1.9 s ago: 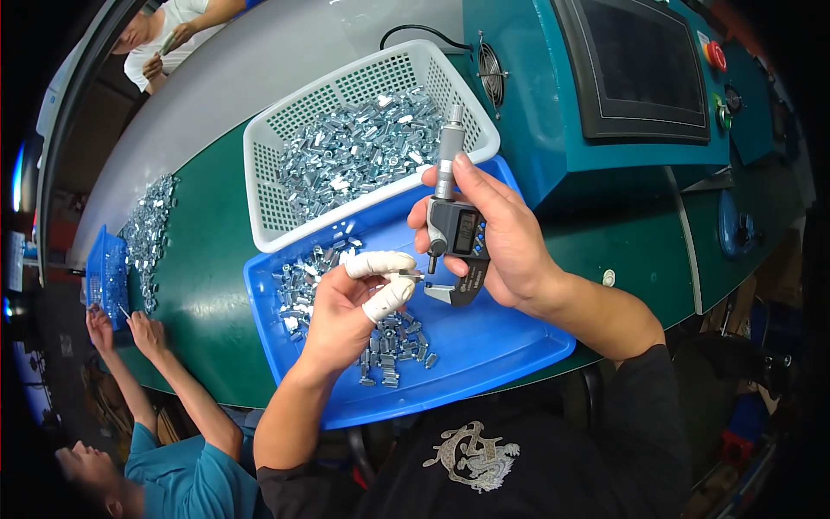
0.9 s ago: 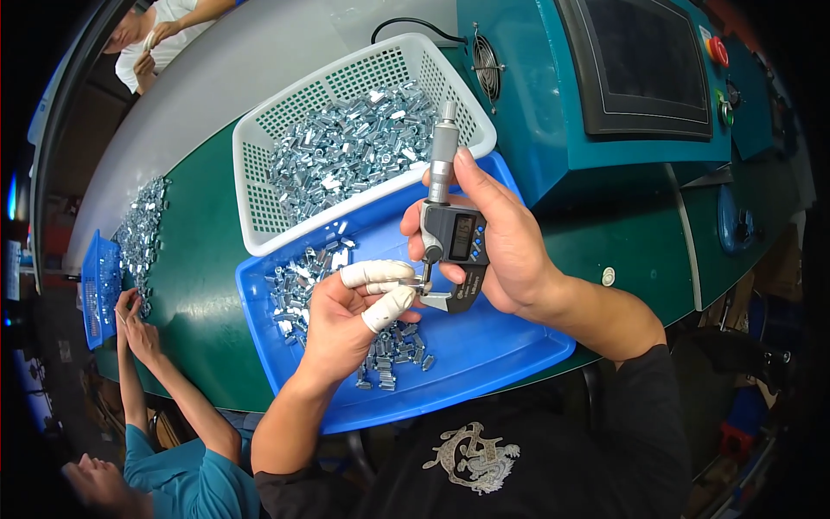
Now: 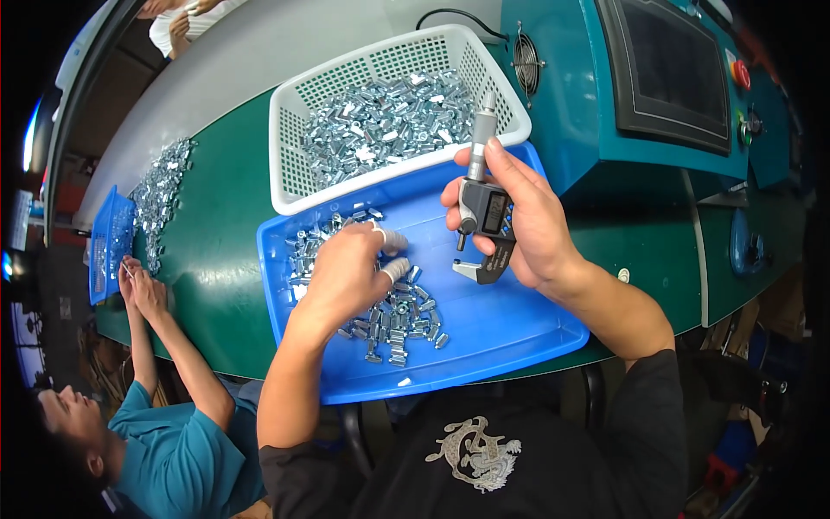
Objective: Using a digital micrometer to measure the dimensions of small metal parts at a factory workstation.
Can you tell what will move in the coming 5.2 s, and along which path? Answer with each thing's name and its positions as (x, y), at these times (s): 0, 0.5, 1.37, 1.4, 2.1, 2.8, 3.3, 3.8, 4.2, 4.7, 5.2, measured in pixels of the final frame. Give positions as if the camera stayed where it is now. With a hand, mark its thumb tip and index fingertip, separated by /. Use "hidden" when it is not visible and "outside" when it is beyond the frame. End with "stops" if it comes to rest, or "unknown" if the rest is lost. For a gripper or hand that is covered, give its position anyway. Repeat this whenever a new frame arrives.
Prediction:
small silver metal part: hidden (430, 242) (454, 255) (453, 255) (449, 257) hidden hidden hidden hidden hidden hidden
small silver metal part: hidden hidden hidden hidden hidden hidden hidden (427, 248) (447, 262) (451, 260) (432, 256)
left hand: (400, 263)/(398, 246) (429, 254)/(430, 232) (444, 259)/(446, 243) (444, 260)/(446, 243) (439, 267)/(442, 243) (377, 241)/(372, 222) (386, 245)/(378, 229) (429, 262)/(429, 235) (436, 268)/(442, 248) (439, 266)/(445, 246) (426, 260)/(427, 240)
right hand: (498, 139)/(460, 159) (501, 147)/(461, 164) (512, 142)/(472, 159) (512, 141)/(474, 160) (501, 144)/(470, 165) (506, 144)/(467, 164) (505, 152)/(468, 171) (500, 148)/(458, 167) (509, 147)/(461, 167) (509, 145)/(476, 171) (505, 152)/(468, 176)

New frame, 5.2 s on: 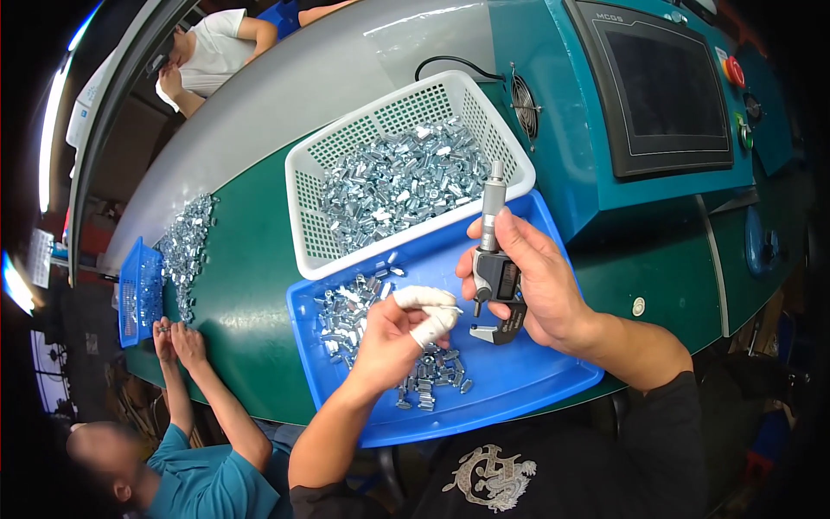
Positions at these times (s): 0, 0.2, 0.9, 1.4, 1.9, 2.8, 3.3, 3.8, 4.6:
left hand: (444, 313)/(445, 294) (375, 260)/(357, 232) (411, 286)/(404, 271) (459, 296)/(462, 277) (465, 314)/(471, 298) (462, 322)/(468, 301) (463, 319)/(465, 301) (399, 264)/(389, 244) (387, 291)/(377, 274)
right hand: (508, 209)/(476, 234) (508, 211)/(474, 234) (510, 214)/(472, 233) (508, 216)/(481, 212) (522, 199)/(477, 205) (525, 202)/(487, 225) (506, 206)/(484, 225) (508, 208)/(477, 227) (509, 210)/(475, 229)

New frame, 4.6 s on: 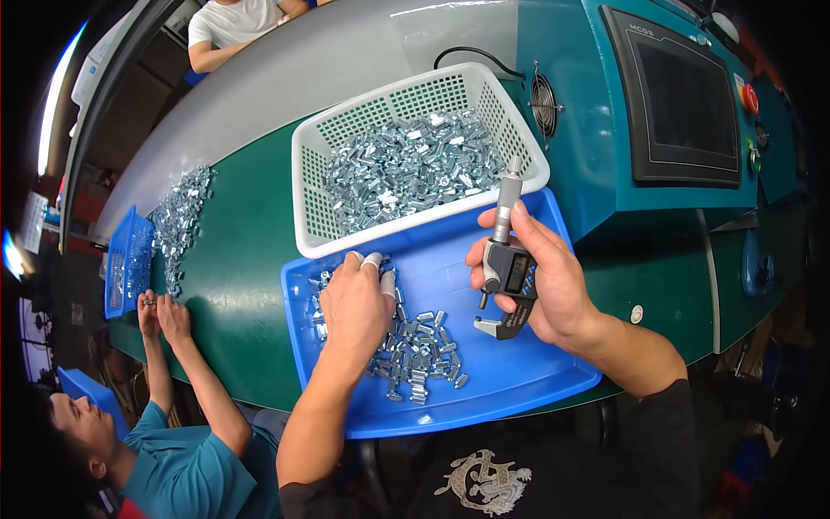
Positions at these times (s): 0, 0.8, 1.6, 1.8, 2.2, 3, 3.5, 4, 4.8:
digital micrometer: (507, 267) (506, 269) (509, 262) (504, 264) (504, 263) (496, 262) (490, 269) (522, 291) (539, 290)
left hand: (384, 278)/(375, 260) (410, 277)/(401, 264) (464, 316)/(470, 293) (464, 318)/(469, 295) (465, 318)/(469, 293) (451, 311)/(453, 293) (398, 279)/(384, 264) (396, 292)/(397, 282) (405, 284)/(409, 277)
right hand: (524, 203)/(485, 220) (521, 205)/(484, 224) (537, 197)/(483, 207) (526, 199)/(482, 213) (520, 201)/(490, 222) (512, 203)/(476, 221) (474, 243)/(467, 219) (502, 274)/(502, 178) unknown

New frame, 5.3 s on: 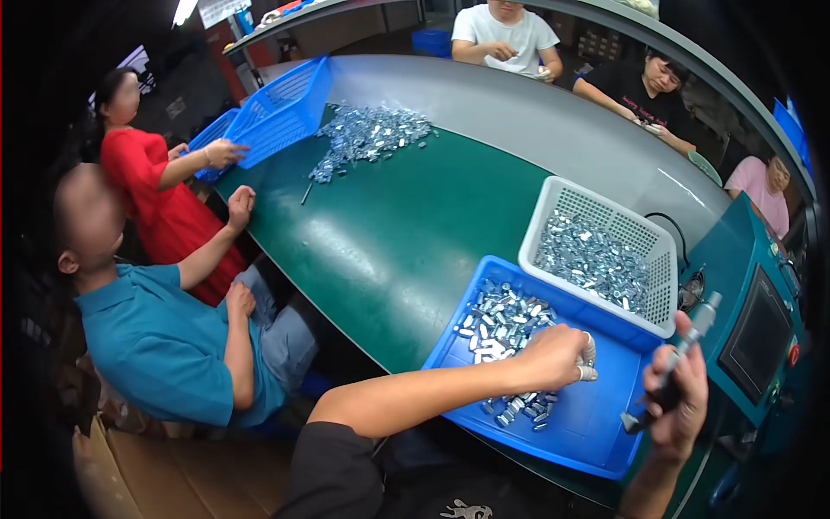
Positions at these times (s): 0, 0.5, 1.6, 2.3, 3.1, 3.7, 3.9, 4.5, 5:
digital micrometer: (669, 379) (641, 354) (641, 358) (633, 361) (643, 374) (635, 366) (633, 368) (639, 363) (645, 364)
small silver metal part: hidden (591, 360) (595, 378) (592, 286) hidden hidden hidden hidden hidden
left hand: (587, 371)/(583, 359) (586, 358)/(592, 349) (588, 378)/(596, 365) (594, 307)/(592, 286) (559, 344)/(562, 338) (546, 341)/(548, 335) (546, 343)/(548, 337) (591, 351)/(591, 343) (608, 346)/(615, 335)
right hand: (684, 355)/(682, 315) (657, 327)/(644, 312) (671, 324)/(644, 323) (664, 328)/(636, 326) (672, 338)/(651, 333) (662, 330)/(643, 327) (663, 330)/(642, 327) (668, 329)/(647, 323) (672, 330)/(652, 322)

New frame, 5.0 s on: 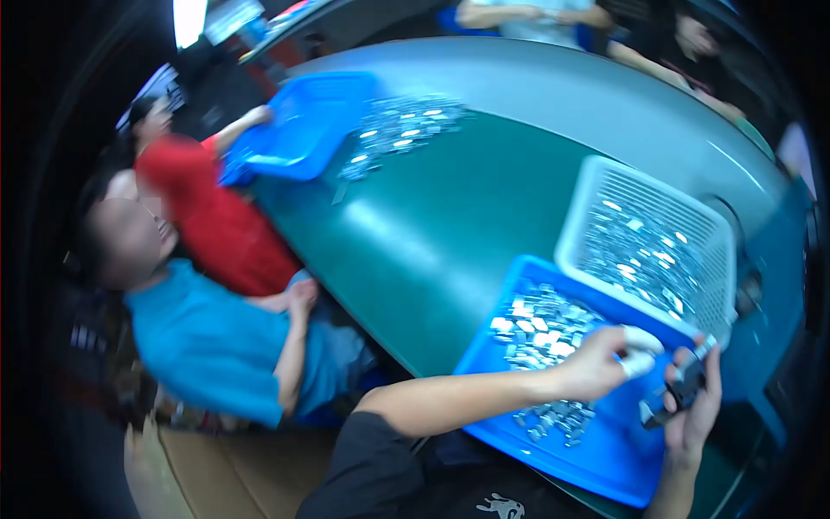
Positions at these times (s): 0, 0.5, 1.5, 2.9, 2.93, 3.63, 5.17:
digital micrometer: (685, 381) (694, 380) (679, 381) (680, 380) (679, 380) hidden (766, 375)
left hand: (646, 362)/(655, 349) (656, 361)/(660, 350) (633, 394)/(640, 384) (625, 388)/(635, 375) (625, 384)/(633, 373) (593, 361)/(591, 342) (620, 338)/(615, 332)

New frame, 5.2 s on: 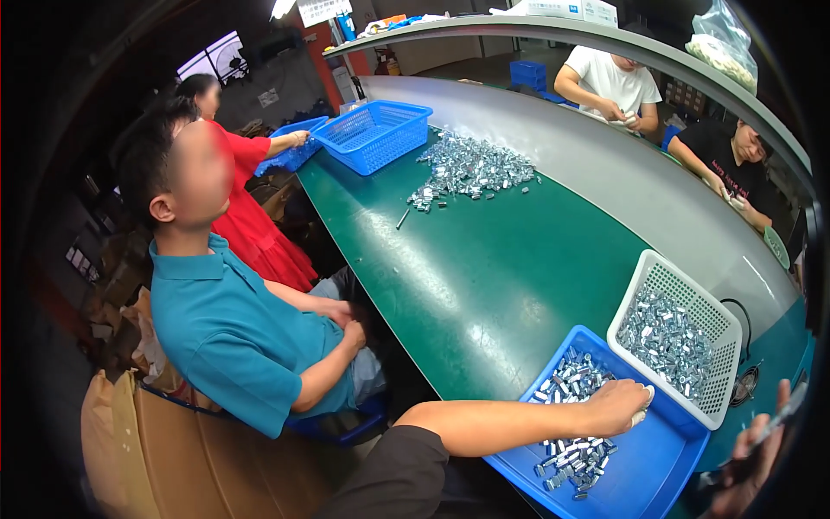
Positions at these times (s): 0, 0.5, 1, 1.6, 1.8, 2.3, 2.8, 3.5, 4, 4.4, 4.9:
digital micrometer: (756, 448) (697, 415) hidden hidden hidden hidden hidden (737, 449) (706, 424) stops
left hand: (638, 411)/(635, 405) (650, 391)/(651, 382) (644, 422)/(647, 415) (655, 428)/(662, 417) (649, 439)/(656, 430) (649, 437)/(657, 430) (646, 435)/(649, 425) (664, 405)/(667, 399) (659, 431)/(669, 421) stops
right hand: (770, 421)/(778, 391) (719, 386)/(711, 364) unknown

